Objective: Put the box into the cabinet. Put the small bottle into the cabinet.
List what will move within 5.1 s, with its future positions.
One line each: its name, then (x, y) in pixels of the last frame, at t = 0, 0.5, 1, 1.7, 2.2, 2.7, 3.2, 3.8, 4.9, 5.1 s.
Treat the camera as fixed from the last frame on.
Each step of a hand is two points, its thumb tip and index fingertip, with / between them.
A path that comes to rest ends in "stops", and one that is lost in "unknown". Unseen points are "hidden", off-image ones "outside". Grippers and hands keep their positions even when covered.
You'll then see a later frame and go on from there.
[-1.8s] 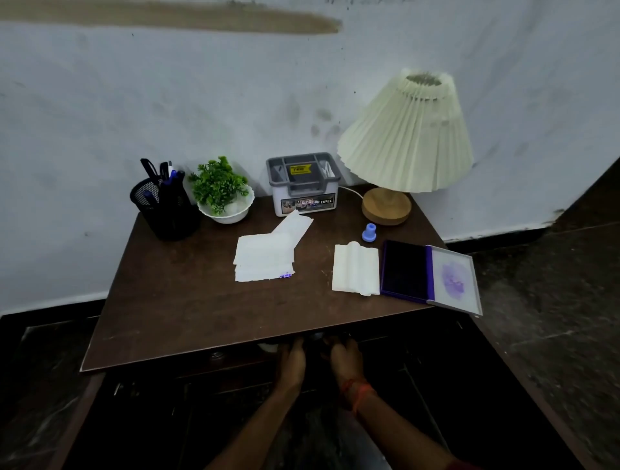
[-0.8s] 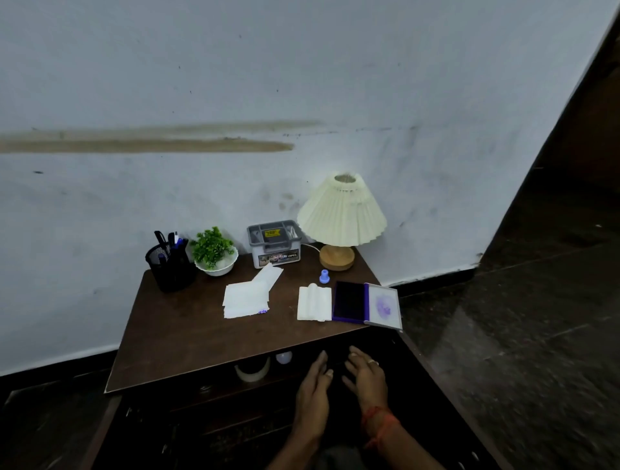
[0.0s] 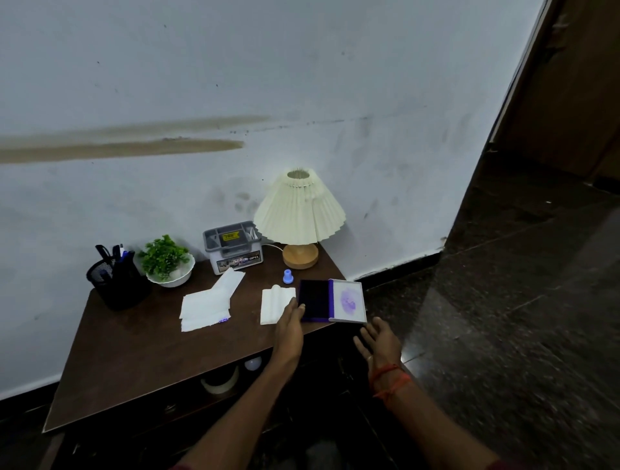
purple and white ink pad box: (330, 300) (323, 299) (316, 299) (326, 307) (338, 338) (325, 369) (300, 357) (308, 351) (305, 345) (305, 345)
left hand: (300, 307)/(298, 298) (300, 303)/(304, 302) (297, 303)/(300, 303) (308, 314)/(319, 311) (324, 363)/(322, 349) (320, 398)/(311, 384) (292, 369)/(288, 363) (293, 365)/(294, 366) (280, 333)/(286, 323) (271, 301)/(275, 293)
right hand: (375, 319)/(371, 318) (364, 302)/(357, 296) (340, 301)/(334, 304) (341, 321)/(342, 312) (357, 361)/(354, 345) (349, 388)/(345, 374) (315, 360)/(315, 351) (321, 354)/(321, 350) (311, 333)/(306, 331) (310, 301)/(303, 296)

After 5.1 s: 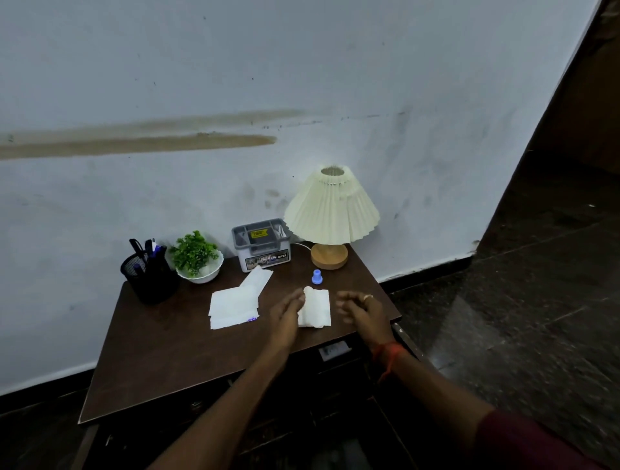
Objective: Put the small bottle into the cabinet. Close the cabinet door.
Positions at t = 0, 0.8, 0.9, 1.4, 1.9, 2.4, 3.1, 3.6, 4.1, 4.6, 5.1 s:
small blue bottle: (317, 277) (316, 277) (316, 275) (317, 287) (322, 349) (307, 374) hidden hidden (299, 362) stops
dark brown cabinet door: (417, 373) (417, 373) (417, 373) (417, 373) (417, 373) (417, 373) (417, 373) (417, 373) (417, 373) (417, 373) (431, 421)
dark brown cabinet door: (102, 449) (102, 449) (102, 449) (102, 449) (102, 449) (102, 449) (102, 449) (102, 449) (102, 449) (102, 449) outside
left hand: (302, 303)/(306, 294) (315, 263)/(319, 277) (314, 266)/(320, 279) (313, 289)/(319, 294) (317, 355)/(329, 344) (304, 379)/(310, 368) (289, 373)/(288, 369) (296, 378)/(301, 372) (239, 453)/(236, 413) outside outside
right hand: (343, 305)/(336, 299) (317, 264)/(311, 277) (316, 263)/(311, 275) (319, 280)/(313, 275) (322, 345)/(315, 335) (315, 383)/(305, 368) (309, 365)/(307, 356) (313, 371)/(309, 358) (370, 412)/(366, 379) (432, 415)/(431, 379) (455, 440)/(466, 438)

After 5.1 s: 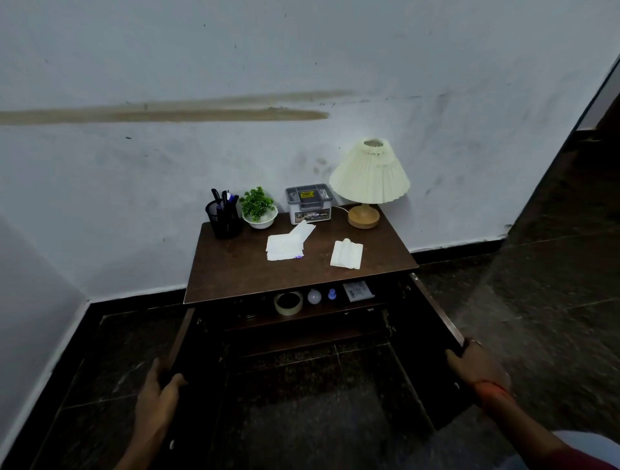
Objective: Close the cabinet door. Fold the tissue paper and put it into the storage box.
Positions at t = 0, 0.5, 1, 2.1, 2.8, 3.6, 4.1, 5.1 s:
dark brown cabinet door: (432, 349) (409, 350) (365, 322) (361, 310) (360, 303) stops
dark brown cabinet door: (188, 388) (188, 387) (186, 390) (203, 385) (248, 348) (249, 326) (236, 321) (236, 321)
left hand: (178, 377)/(158, 361) (171, 382)/(156, 377) (167, 391)/(167, 399) (216, 391)/(192, 413) (300, 363)/(286, 353) (309, 323)/(302, 315) (320, 286)/(320, 279) (339, 254)/(332, 256)
right hand: (446, 350)/(456, 354) (400, 385)/(416, 382) (325, 359)/(337, 345) (311, 346)/(324, 327) (359, 398)/(365, 381) (347, 380)/(350, 361) (347, 310)/(350, 294) (362, 257)/(361, 255)

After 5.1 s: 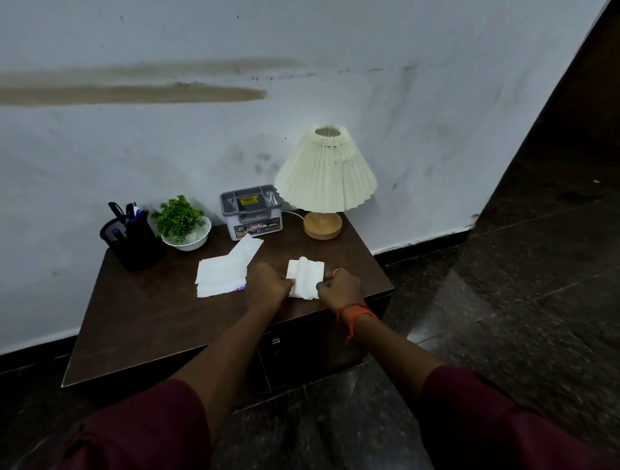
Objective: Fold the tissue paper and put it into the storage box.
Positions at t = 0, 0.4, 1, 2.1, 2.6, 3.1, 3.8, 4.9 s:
white tissue paper: (305, 278) (307, 277) (297, 273) (232, 314) (240, 316) (245, 314) (230, 335) (237, 261)
left hand: (294, 281)/(285, 283) (301, 286)/(284, 280) (287, 277)/(286, 275) (230, 301)/(235, 297) (227, 320)/(236, 315) (206, 310)/(231, 311) (225, 324)/(243, 324) (229, 274)/(224, 268)
right hand: (323, 284)/(323, 280) (317, 286)/(320, 282) (317, 280)/(310, 283) (238, 323)/(239, 291) (244, 316)/(244, 317) (247, 307)/(251, 303) (227, 332)/(236, 312) (236, 242)/(237, 232)

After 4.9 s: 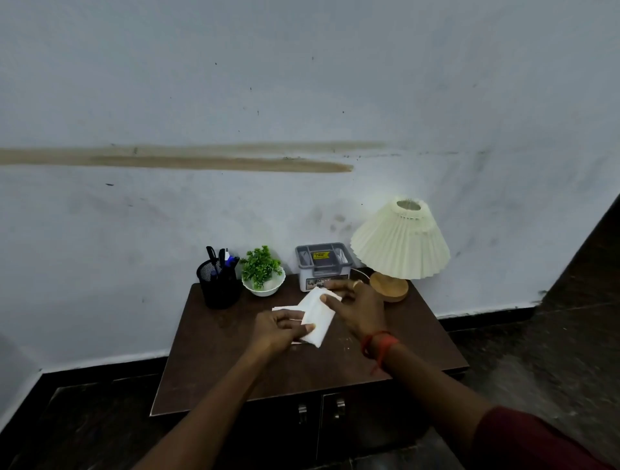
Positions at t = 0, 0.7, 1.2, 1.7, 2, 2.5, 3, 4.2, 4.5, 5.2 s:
white tissue paper: (318, 316) (303, 240) (303, 240) (305, 256) stops
white tissue paper with purple stamp: (287, 312) (287, 312) (287, 312) (287, 312) (287, 312) (287, 312) (291, 332) (298, 342) (301, 344) (308, 367)
left hand: (313, 328)/(305, 321) (302, 255)/(295, 252) (296, 251)/(306, 252) (299, 254)/(306, 258) (285, 277)/(298, 277) (256, 317)/(272, 314) (250, 324)/(267, 320) (296, 337)/(302, 328) (297, 340)/(310, 340) (286, 356)/(296, 361)
right hand: (323, 299)/(324, 289) (307, 248)/(302, 241) (311, 249)/(301, 244) (318, 253)/(313, 248) (325, 290)/(315, 285) (308, 315)/(308, 299) (304, 319)/(304, 312) (322, 343)/(324, 337) (300, 364)/(313, 324) (327, 368)/(325, 358)

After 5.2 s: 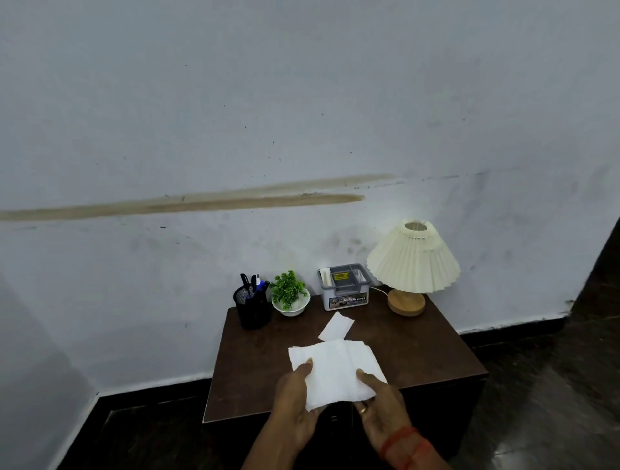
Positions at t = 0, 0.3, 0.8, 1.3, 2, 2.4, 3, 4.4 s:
white tissue paper with purple stamp: (336, 372) (339, 372) (323, 369) (317, 369) (334, 372) (332, 371) (329, 368) (338, 257)
left hand: (316, 362)/(325, 368) (314, 366)/(320, 368) (307, 351)/(295, 376) (315, 368)/(331, 368) (324, 362)/(340, 364) unknown
right hand: (353, 373)/(350, 366) (362, 370)/(363, 366) (335, 376)/(327, 345) (327, 381)/(318, 353) (344, 369)/(337, 367) unknown

